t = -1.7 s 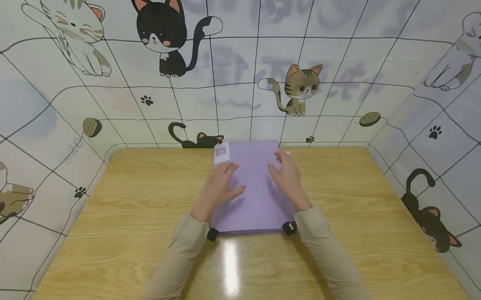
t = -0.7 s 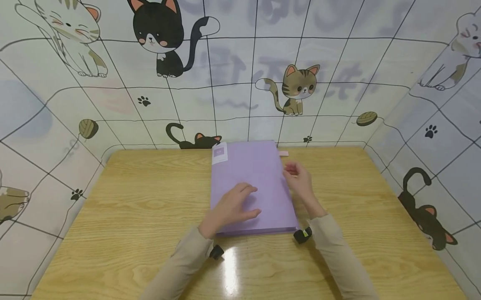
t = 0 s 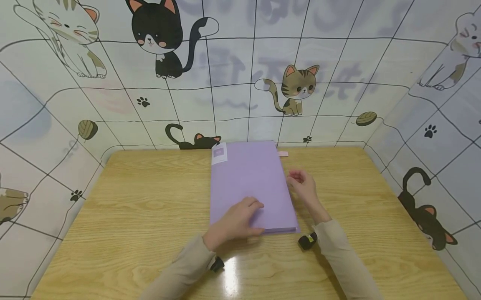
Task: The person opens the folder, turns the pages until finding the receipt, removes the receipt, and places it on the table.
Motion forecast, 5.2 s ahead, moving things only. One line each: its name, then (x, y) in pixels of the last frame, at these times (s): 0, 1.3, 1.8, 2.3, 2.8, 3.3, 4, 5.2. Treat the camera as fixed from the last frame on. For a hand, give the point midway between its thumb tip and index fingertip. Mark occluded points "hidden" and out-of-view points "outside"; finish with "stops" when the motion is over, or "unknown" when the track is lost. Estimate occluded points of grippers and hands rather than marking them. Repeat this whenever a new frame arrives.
purple folder: (251, 187) (252, 185) (250, 182) (246, 178) (238, 174) (229, 172) (211, 186) (192, 187)
left hand: (266, 219) (263, 219) (260, 216) (255, 212) (242, 209) (227, 209) (201, 208) (149, 213)

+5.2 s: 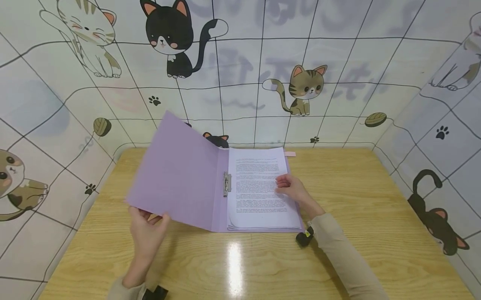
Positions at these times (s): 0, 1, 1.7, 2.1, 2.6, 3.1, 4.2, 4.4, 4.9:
purple folder: (199, 183) (207, 188) (211, 190) stops
left hand: (158, 207) (134, 223) (138, 231) (142, 229) (159, 213) (175, 205) (182, 205) stops
right hand: (279, 185) (280, 185) (280, 184) (280, 184) (280, 184) (280, 184) (279, 183) (280, 174) (281, 154)

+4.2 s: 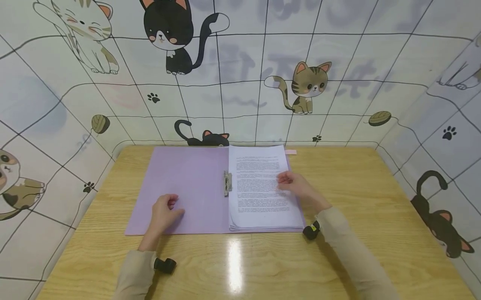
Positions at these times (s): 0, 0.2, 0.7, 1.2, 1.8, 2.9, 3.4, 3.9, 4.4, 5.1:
white printed page: (261, 187) (261, 187) (261, 187) (261, 187) (261, 186) (261, 181) (262, 181) (262, 181) (261, 179) (258, 176)
right hand: (281, 182) (281, 173) (283, 153) (281, 146) (281, 146) (283, 157) (285, 164) (286, 167) (285, 165) (277, 159)

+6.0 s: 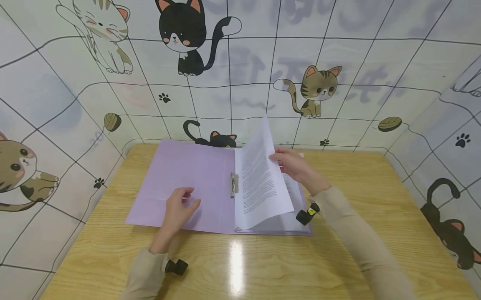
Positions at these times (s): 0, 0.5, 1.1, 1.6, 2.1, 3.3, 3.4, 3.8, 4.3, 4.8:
white printed page: (259, 176) (254, 176) (250, 176) (243, 174) (236, 180) (214, 183) stops
left hand: (198, 197) (219, 200) (241, 204) (246, 203) (228, 202) (187, 206) (186, 209) (185, 213) stops
right hand: (270, 156) (259, 153) (249, 152) (243, 154) (238, 156) (263, 158) (265, 158) (271, 157) (278, 157) (285, 149)

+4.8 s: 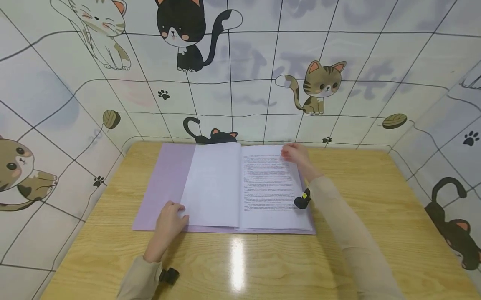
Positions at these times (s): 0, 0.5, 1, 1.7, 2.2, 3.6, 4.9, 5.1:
white printed page: (273, 187) (273, 187) (273, 187) (271, 186) (270, 184) (269, 181) (259, 179) (257, 177)
right hand: (286, 147) (290, 140) (294, 141) (294, 141) (293, 145) (285, 160) (269, 152) (265, 151)

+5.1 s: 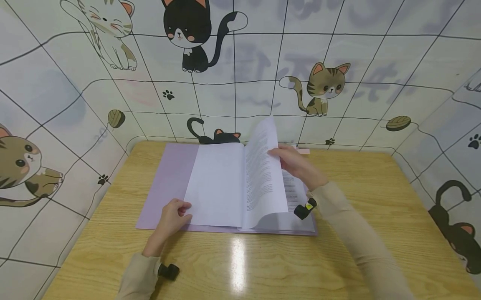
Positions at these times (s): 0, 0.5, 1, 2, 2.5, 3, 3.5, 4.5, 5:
white printed page: (264, 175) (259, 174) (254, 172) (238, 173) (234, 178) (231, 182) (224, 179) (216, 183) (216, 184)
left hand: (192, 213) (196, 211) (205, 208) (229, 195) (223, 194) (214, 193) (201, 193) (186, 203) (186, 208)
right hand: (268, 152) (261, 149) (255, 149) (236, 152) (233, 153) (232, 153) (241, 155) (270, 154) (281, 152)

